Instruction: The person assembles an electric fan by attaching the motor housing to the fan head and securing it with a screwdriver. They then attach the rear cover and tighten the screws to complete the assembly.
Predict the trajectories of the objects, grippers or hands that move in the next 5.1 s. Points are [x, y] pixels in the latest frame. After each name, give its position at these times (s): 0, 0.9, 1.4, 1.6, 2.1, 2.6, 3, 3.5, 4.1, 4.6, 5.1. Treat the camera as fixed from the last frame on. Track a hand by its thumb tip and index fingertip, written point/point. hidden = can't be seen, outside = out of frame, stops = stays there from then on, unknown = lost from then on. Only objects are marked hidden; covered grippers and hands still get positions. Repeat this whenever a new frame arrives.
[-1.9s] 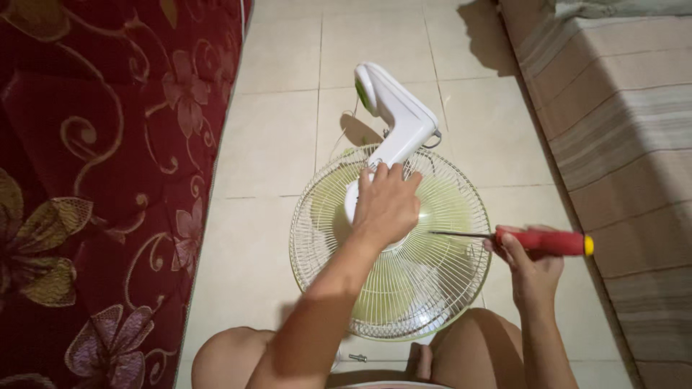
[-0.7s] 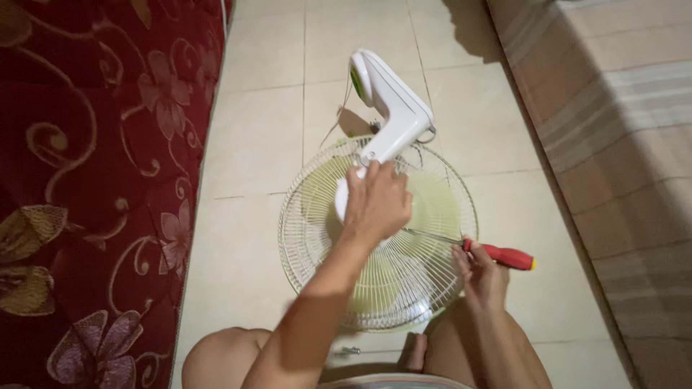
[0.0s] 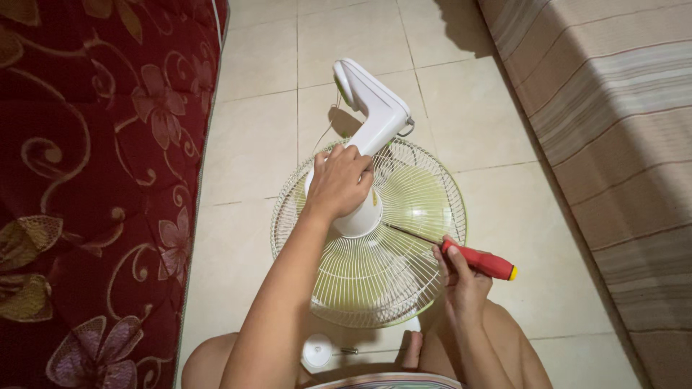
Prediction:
red-handled screwdriver: [456, 252] [463, 174] [513, 246] [504, 248] [505, 245] [547, 241] [553, 237] [451, 210] [444, 206] [431, 198] [579, 218]
left hand: [368, 172]/[369, 171] [339, 155]/[330, 136] [375, 192]/[340, 149] [353, 203]/[340, 157] [359, 221]/[364, 174] [394, 186]/[381, 184] [392, 183]/[382, 181] [393, 181]/[383, 179] [394, 183]/[383, 180] [396, 182]/[382, 178] [390, 182]/[379, 176]
right hand: [456, 249]/[454, 245] [459, 184]/[467, 164] [496, 235]/[500, 222] [484, 238]/[487, 224] [483, 240]/[481, 225] [542, 226]/[546, 220] [559, 235]/[564, 225] [431, 213]/[459, 201] [421, 211]/[429, 200] [413, 205]/[429, 189] [577, 213]/[584, 209]

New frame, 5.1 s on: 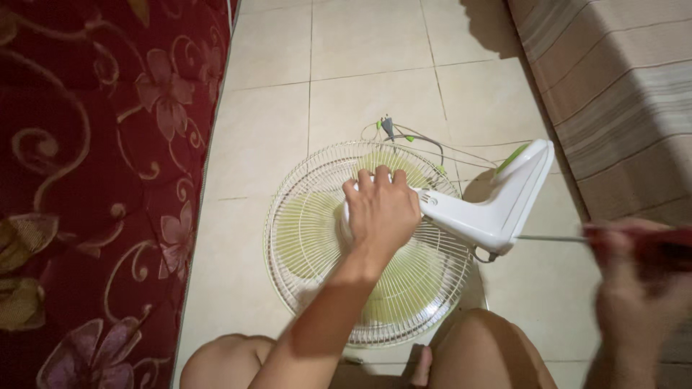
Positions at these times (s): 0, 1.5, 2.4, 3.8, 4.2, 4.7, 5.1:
white and green electric fan: [387, 232] [373, 229] [374, 232] [379, 231] [381, 227] [374, 224] [384, 217]
red-handled screwdriver: [616, 244] [458, 273] stops
left hand: [409, 190]/[396, 182] [392, 252]/[343, 199] [319, 254]/[284, 242] [357, 271]/[319, 266] [357, 264]/[311, 262] [262, 231]/[207, 201] [262, 231]/[233, 221]
right hand: [612, 237]/[621, 234] [392, 128]/[404, 161] [375, 228]/[372, 172] [405, 230]/[365, 168] [401, 224]/[373, 160] [401, 218]/[376, 164] [417, 215]/[386, 154]

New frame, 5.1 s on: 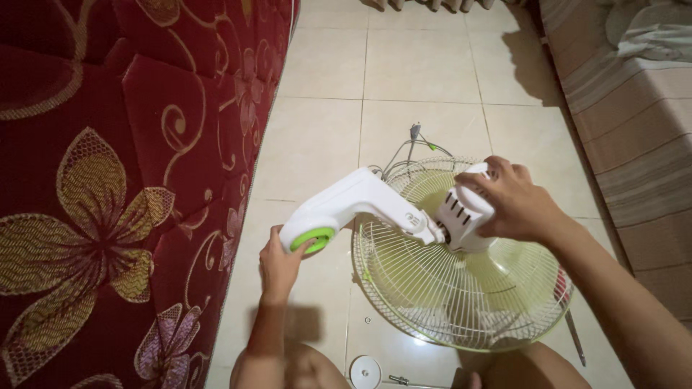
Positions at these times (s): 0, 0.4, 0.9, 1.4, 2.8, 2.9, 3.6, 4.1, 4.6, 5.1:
white and green electric fan: [446, 240] [451, 236] [454, 234] [451, 235] [455, 238] [454, 236] [459, 236] stops
metal bolt: [399, 379] [399, 379] [399, 379] [399, 379] [399, 379] [399, 379] [399, 379] [399, 379] [398, 356] [397, 336]
left hand: [314, 238]/[286, 224] [329, 239]/[299, 223] [332, 245]/[309, 227] [313, 252]/[293, 227] [367, 288]/[339, 210] [379, 261]/[338, 194] [410, 292]/[371, 227] [410, 265]/[369, 198] [397, 260]/[363, 194] [390, 262]/[355, 198]
right hand: [480, 242]/[455, 180] [500, 234]/[486, 172] [497, 233]/[480, 173] [487, 236]/[468, 181] [469, 227]/[446, 187] [469, 227]/[446, 186] [476, 236]/[464, 192] [461, 264]/[468, 247] [396, 382]/[393, 376] [409, 343]/[408, 339]

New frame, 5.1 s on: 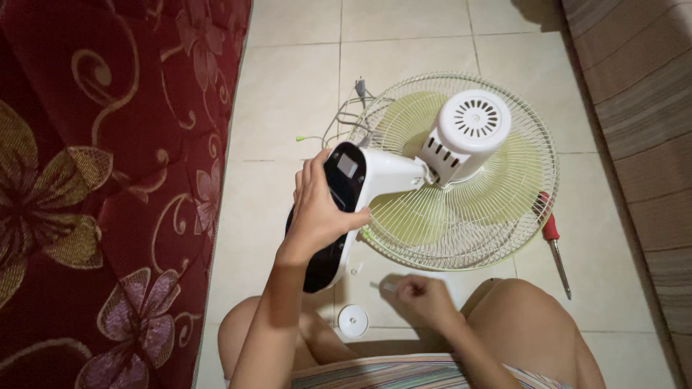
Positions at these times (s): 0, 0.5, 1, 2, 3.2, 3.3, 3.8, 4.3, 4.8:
white and green electric fan: [438, 176] [441, 175] [442, 174] [442, 174] [461, 169] [459, 169] [473, 172] [473, 159] [439, 142]
metal bolt: [387, 286] [429, 188] [426, 186] [449, 187] hidden hidden hidden hidden hidden
left hand: [367, 212]/[326, 147] [368, 217]/[327, 153] [375, 221]/[330, 159] [452, 245]/[367, 187] [522, 264]/[551, 204] [497, 221]/[540, 195] [521, 192]/[560, 174] [556, 159]/[564, 125] [527, 118]/[519, 73]
right hand: [400, 292]/[399, 288] [429, 196]/[430, 189] [427, 195]/[430, 186] [458, 186]/[453, 182] [583, 231]/[542, 210] [565, 216]/[532, 204] [543, 200]/[534, 196] [627, 234]/[627, 232] outside

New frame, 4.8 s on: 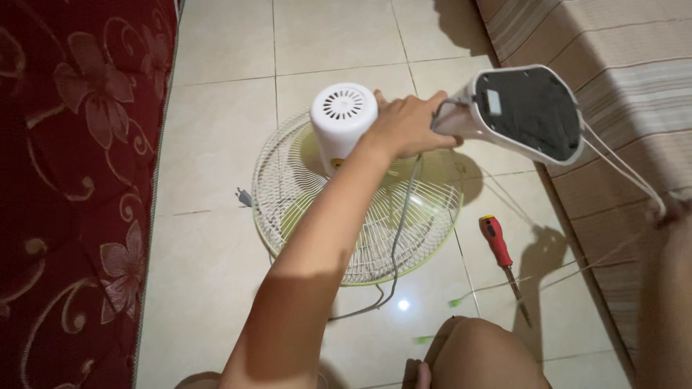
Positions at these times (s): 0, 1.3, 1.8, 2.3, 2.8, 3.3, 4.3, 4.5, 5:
white and green electric fan: [378, 178] [353, 182] [351, 183] [352, 184] [351, 182] [347, 180] [346, 200] [351, 209] [352, 211]
metal bolt: hidden [399, 147] [395, 146] [399, 147] [398, 147] [419, 171] [447, 203] [393, 223] [359, 231]
left hand: [458, 150]/[446, 105] [438, 119]/[417, 98] [436, 118]/[417, 97] [442, 123]/[416, 100] [437, 121]/[415, 100] [413, 144]/[421, 93] [356, 228]/[385, 229] [343, 243]/[370, 249] [317, 230]/[306, 258]
right hand: outside/[682, 198] [404, 157]/[405, 150] [401, 154]/[402, 150] [401, 156]/[403, 153] [405, 148]/[405, 143] [425, 177]/[427, 170] [457, 207]/[453, 196] [403, 224]/[396, 216] [368, 236]/[361, 227]

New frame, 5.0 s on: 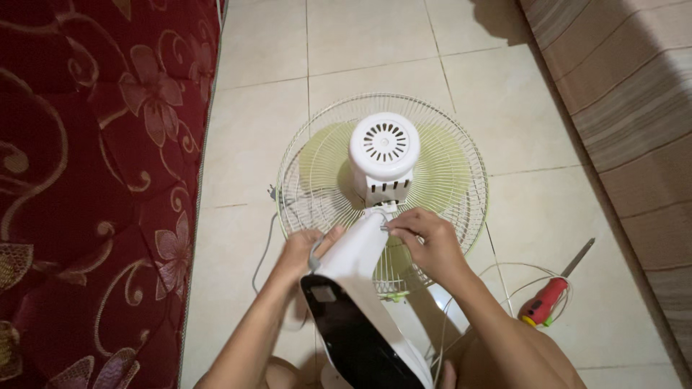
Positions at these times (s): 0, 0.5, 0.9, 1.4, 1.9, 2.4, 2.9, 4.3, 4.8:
metal bolt: [386, 227] [395, 214] [397, 223] [397, 222] [402, 221] stops
left hand: [346, 225]/[335, 252] [367, 220]/[384, 231] [378, 224]/[384, 228] [383, 224]/[390, 230] [381, 224]/[389, 227] [383, 223]/[390, 227] [385, 222]/[392, 226] [383, 221]/[399, 219] [385, 222]/[400, 218]
right hand: [395, 232]/[388, 223] [401, 219]/[398, 209] [405, 222]/[403, 219] [402, 227]/[400, 218] [400, 225]/[399, 213] [409, 218]/[415, 210] [414, 220]/[411, 210] [410, 205]/[409, 211] [432, 199]/[410, 206]

